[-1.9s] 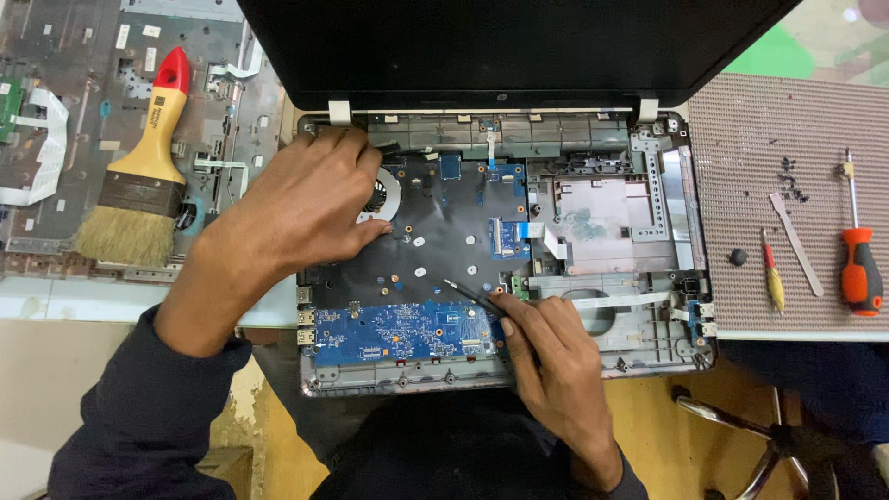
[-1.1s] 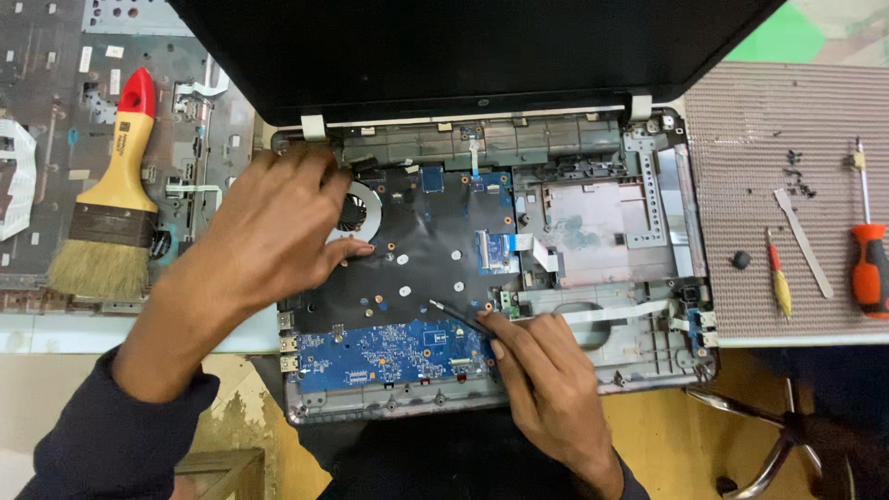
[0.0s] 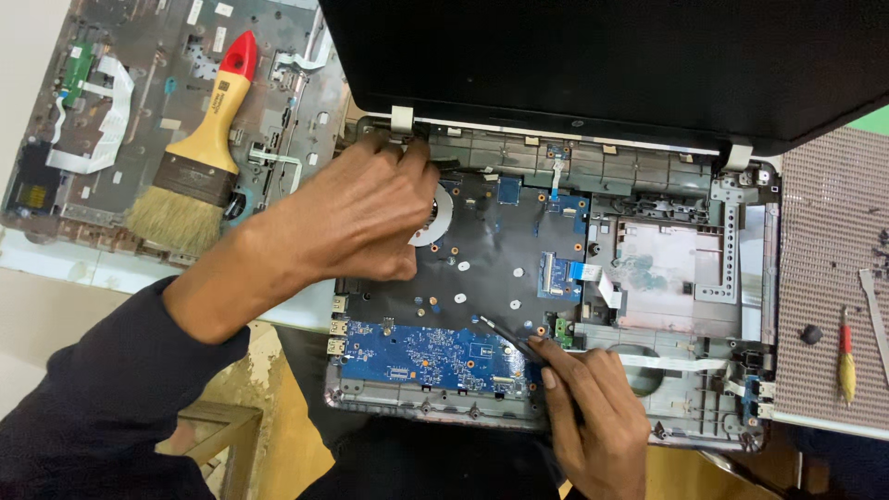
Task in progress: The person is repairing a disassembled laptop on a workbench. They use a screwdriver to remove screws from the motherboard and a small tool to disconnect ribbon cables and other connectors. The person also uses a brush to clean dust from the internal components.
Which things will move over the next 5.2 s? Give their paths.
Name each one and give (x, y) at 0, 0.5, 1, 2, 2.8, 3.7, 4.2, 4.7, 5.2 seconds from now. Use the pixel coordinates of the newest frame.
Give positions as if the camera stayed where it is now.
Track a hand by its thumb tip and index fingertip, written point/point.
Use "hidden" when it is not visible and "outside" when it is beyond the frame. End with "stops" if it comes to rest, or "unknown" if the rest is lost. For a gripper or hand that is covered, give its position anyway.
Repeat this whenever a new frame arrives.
black tweezers: (518, 346) (520, 344) (519, 347) (515, 350) (514, 349) (517, 348) (523, 340) (533, 342) (625, 351)
left hand: (410, 255)/(397, 205) (410, 249)/(408, 199) (415, 267)/(461, 191) (373, 250)/(402, 191) (394, 262)/(417, 172) (351, 235)/(372, 160) (332, 341)/(341, 324) (351, 338)/(347, 305) (452, 352)/(444, 304)
right hand: (548, 378)/(539, 345) (546, 378)/(541, 346) (545, 381)/(538, 349) (545, 383)/(535, 353) (542, 382)/(531, 352) (542, 383)/(535, 351) (553, 375)/(545, 346) (558, 376)/(555, 355) (651, 406)/(641, 358)

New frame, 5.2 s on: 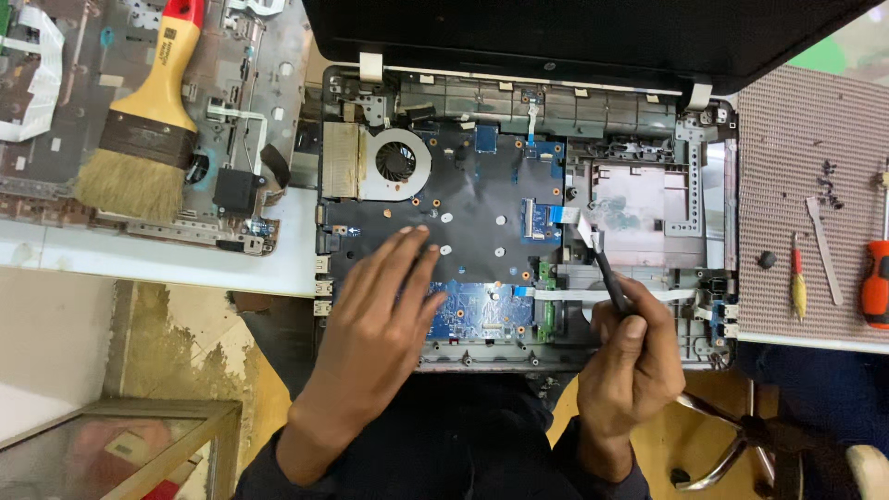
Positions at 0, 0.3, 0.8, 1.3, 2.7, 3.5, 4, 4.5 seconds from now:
black tweezers: (611, 282) (599, 284) (476, 337) (275, 355) (279, 349) (275, 356) (371, 355) (390, 348)
orange and black screwdriver: hidden hidden hidden hidden hidden outside (778, 225) (615, 182)
left hand: (444, 301)/(433, 252) (431, 294)/(422, 245) (475, 346)/(498, 341) (314, 336)/(310, 340) (290, 338)/(309, 322) (292, 336)/(306, 332) (379, 364)/(374, 331) (363, 370)/(380, 328)
right hand: (639, 327)/(625, 289) (632, 330)/(614, 295) (513, 393)/(508, 348) (433, 304)/(427, 281) (378, 298)/(395, 266) (862, 280)/outside unknown

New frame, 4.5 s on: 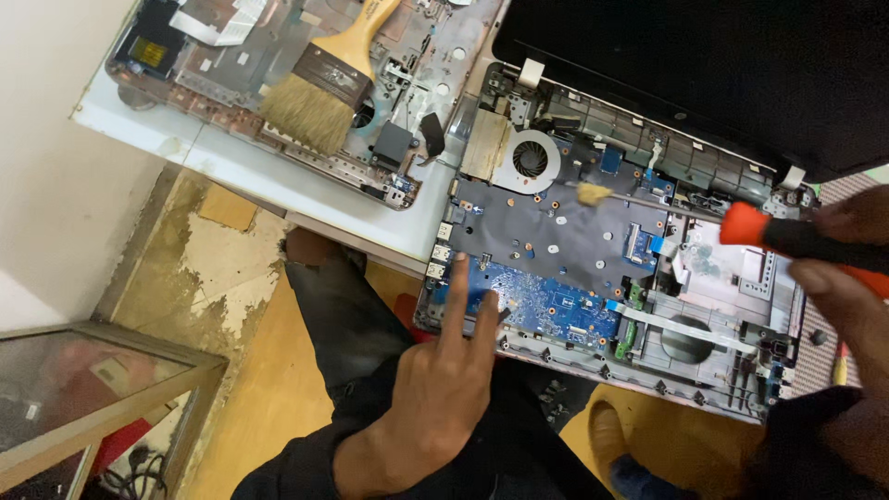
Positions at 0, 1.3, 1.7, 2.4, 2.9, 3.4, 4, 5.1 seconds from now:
orange and black screwdriver: (743, 225) (510, 229) (483, 214) (489, 223) (497, 213) (492, 222) (503, 224) (516, 221)
left hand: (464, 337)/(491, 302) (469, 347)/(512, 291) stops
right hand: (810, 258)/(831, 222) (557, 238)/(567, 229) (489, 231)/(531, 205) (540, 226)/(504, 207) (548, 229)/(508, 184) (546, 261)/(503, 200) (545, 234)/(520, 206) (537, 222)/(531, 183)

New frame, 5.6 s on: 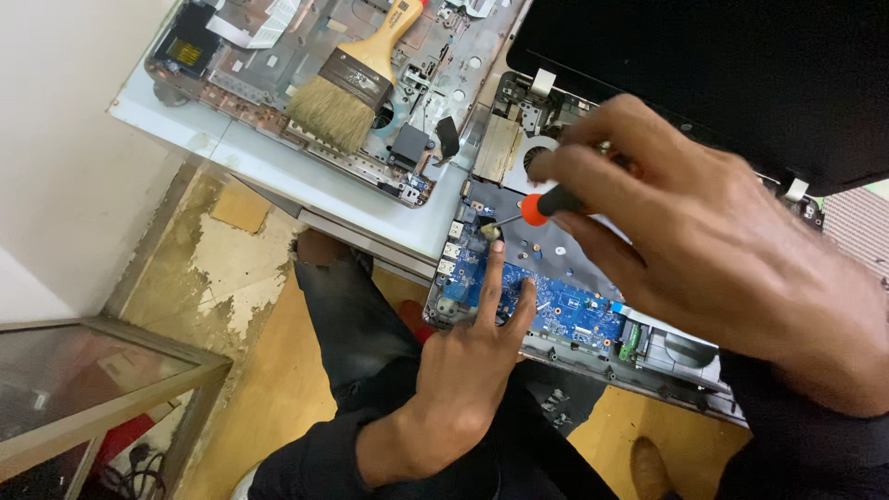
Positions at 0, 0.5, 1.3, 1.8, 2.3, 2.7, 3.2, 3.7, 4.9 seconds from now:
black tweezers: hidden hidden hidden (442, 277) (449, 269) (449, 273) (445, 281) (452, 284) (463, 284)
orange and black screwdriver: (533, 210) (533, 214) (806, 281) outside outside stops
left hand: (480, 334)/(523, 291) (475, 339)/(523, 290) (473, 313)/(497, 295) (456, 267)/(453, 257) (458, 272)/(460, 250) (458, 268)/(467, 248) (455, 275)/(466, 251) (463, 276)/(469, 248) (483, 275)/(473, 245)
right hand: (560, 220)/(542, 174) (585, 227)/(546, 181) (833, 337)/(880, 288) outside outside (547, 464)/(551, 478) (520, 437)/(516, 446) (540, 454)/(542, 442) (559, 493)/(586, 450)

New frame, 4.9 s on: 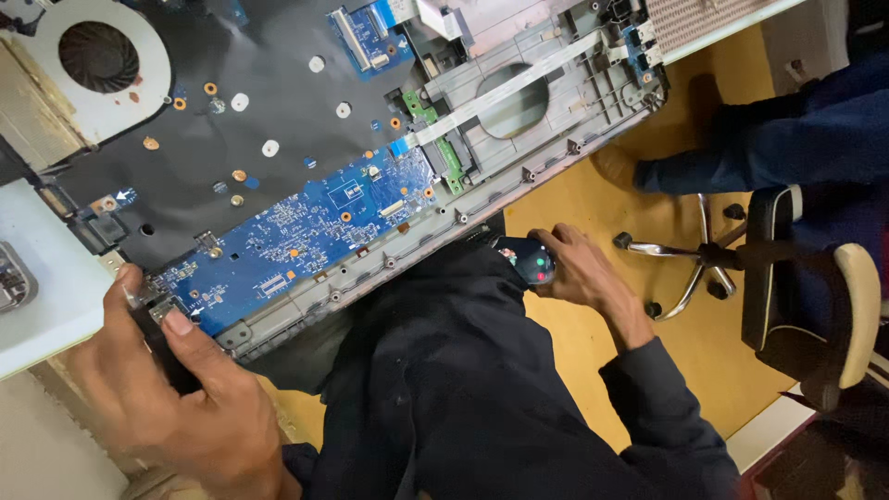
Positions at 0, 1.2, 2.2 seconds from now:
smartphone: (528, 261) (523, 266) (498, 268)
left hand: (162, 318)/(126, 280) (163, 312)/(125, 275) (145, 337)/(113, 292)
right hand: (536, 295)/(532, 242) (531, 303)/(541, 263) (499, 301)/(503, 262)

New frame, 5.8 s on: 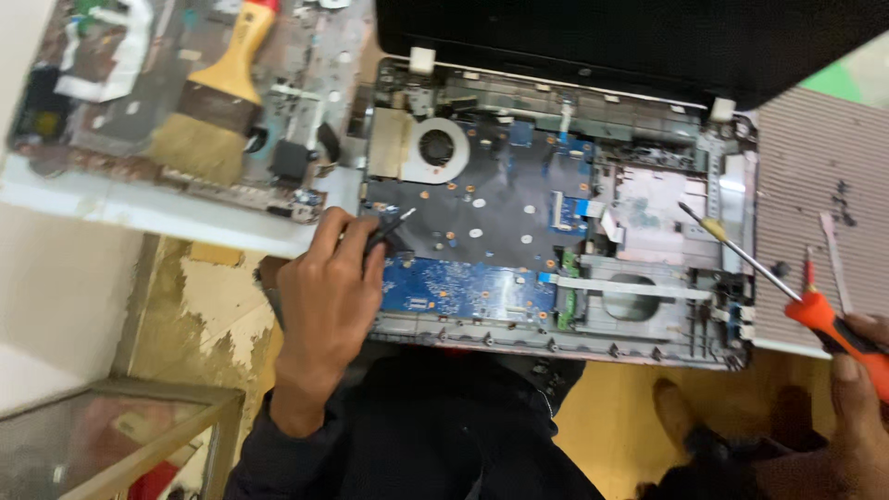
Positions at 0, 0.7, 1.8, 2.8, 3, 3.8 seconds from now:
orange and black screwdriver: (811, 310) (743, 307) (789, 328) (760, 321) (760, 322) (768, 327)
left hand: (383, 252)/(376, 232) (351, 241)/(371, 245) (373, 263)/(367, 251) (380, 263)/(368, 240) (366, 254)/(369, 248) (358, 245)/(363, 241)
right hand: (854, 368)/(857, 326) (755, 338)/(782, 327) (787, 362)/(820, 346) (759, 355)/(791, 341) (760, 354)/(794, 343) (771, 356)/(804, 346)

